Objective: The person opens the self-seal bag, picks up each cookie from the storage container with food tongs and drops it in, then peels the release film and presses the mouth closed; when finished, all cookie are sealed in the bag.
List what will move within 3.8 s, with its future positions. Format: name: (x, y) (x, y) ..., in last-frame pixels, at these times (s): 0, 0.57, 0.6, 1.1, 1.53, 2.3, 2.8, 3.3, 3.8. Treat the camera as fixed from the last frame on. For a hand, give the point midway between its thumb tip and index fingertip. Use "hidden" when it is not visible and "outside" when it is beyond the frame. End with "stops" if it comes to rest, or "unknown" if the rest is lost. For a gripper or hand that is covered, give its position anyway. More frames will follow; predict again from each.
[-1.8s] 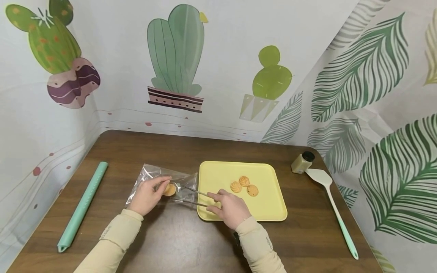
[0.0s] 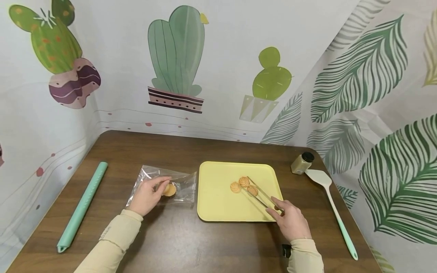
metal food tongs: (266, 200) (265, 200) (266, 200) (265, 199) (266, 198) (245, 196) (217, 199) (203, 198) (197, 197)
round cookie: (244, 181) (244, 181) (244, 182) (244, 181) (246, 179) (223, 177) (191, 185) (178, 188) (172, 189)
right hand: (270, 204) (271, 203) (271, 203) (270, 203) (271, 201) (251, 201) (223, 204) (210, 202) (203, 200)

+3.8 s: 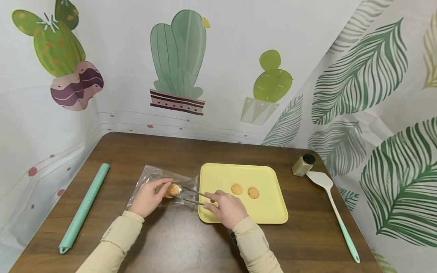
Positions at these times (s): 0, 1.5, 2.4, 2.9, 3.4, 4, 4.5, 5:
metal food tongs: (198, 198) (262, 203) (272, 211) (271, 210) (273, 210) (268, 201) (247, 199) (214, 200)
round cookie: (253, 193) (253, 193) (253, 193) (253, 192) (256, 191) (250, 181) (225, 179) (190, 188)
right hand: (204, 201) (267, 206) (281, 216) (278, 217) (281, 216) (277, 210) (255, 206) (222, 205)

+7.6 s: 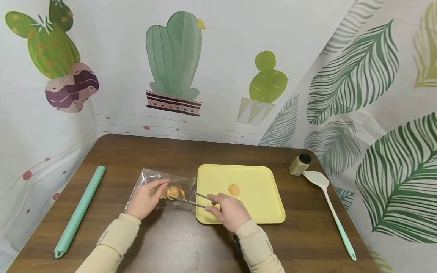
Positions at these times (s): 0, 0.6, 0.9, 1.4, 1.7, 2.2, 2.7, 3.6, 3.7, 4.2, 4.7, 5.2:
metal food tongs: (201, 200) (215, 204) (210, 203) (206, 201) (205, 202) (228, 202) (254, 203) stops
right hand: (206, 204) (218, 206) (216, 207) (210, 204) (210, 204) (235, 205) (259, 208) stops

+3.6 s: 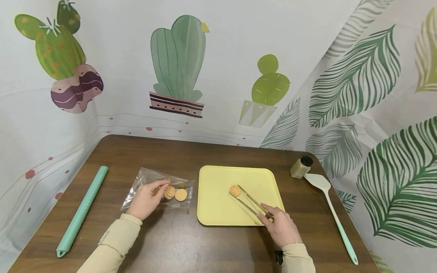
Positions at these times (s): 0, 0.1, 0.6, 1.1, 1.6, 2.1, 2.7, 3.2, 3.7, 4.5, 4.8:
metal food tongs: (254, 206) (254, 206) (254, 206) (255, 207) (254, 205) (253, 202) (238, 199) (205, 204) (211, 201) (192, 198) (189, 196)
round cookie: (235, 191) (235, 191) (235, 191) (235, 190) (235, 188) (233, 185) (216, 183) (178, 193) (186, 190) (169, 190) (167, 192)
right hand: (259, 210) (259, 211) (259, 213) (260, 212) (259, 211) (259, 208) (243, 207) (210, 208) (216, 205) (197, 200) (194, 200)

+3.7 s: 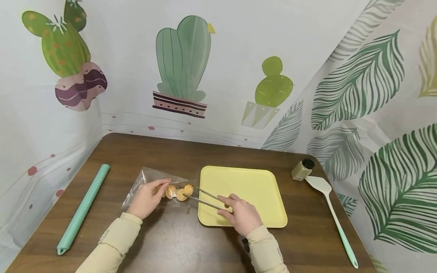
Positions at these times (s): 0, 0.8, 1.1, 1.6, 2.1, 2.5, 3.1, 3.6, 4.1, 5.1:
metal food tongs: (212, 201) (194, 198) (191, 196) (196, 201) (216, 205) (230, 205) (277, 198) (297, 216) (299, 219) (301, 220)
round cookie: (188, 190) (171, 189) (168, 192) stops
right hand: (217, 206) (199, 200) (196, 200) (200, 203) (218, 208) (237, 210) (283, 208) (304, 223) stops

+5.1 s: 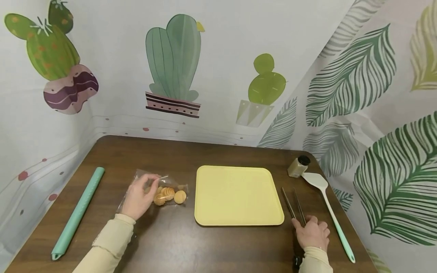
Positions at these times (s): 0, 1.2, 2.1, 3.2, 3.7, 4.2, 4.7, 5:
metal food tongs: (298, 217) (303, 229) stops
clear self-seal bag: (155, 193) (174, 193) (183, 197) (178, 197) (179, 193) (174, 195) (168, 191) (169, 189)
round cookie: (180, 197) (199, 190) (195, 177) hidden hidden hidden hidden hidden
left hand: (158, 181) (173, 180) (164, 197) (174, 193) (166, 189) (165, 188) (145, 182) (148, 185)
right hand: (302, 219) (197, 201) (198, 177) (180, 181) (181, 192) (176, 187) (190, 180) (191, 179)

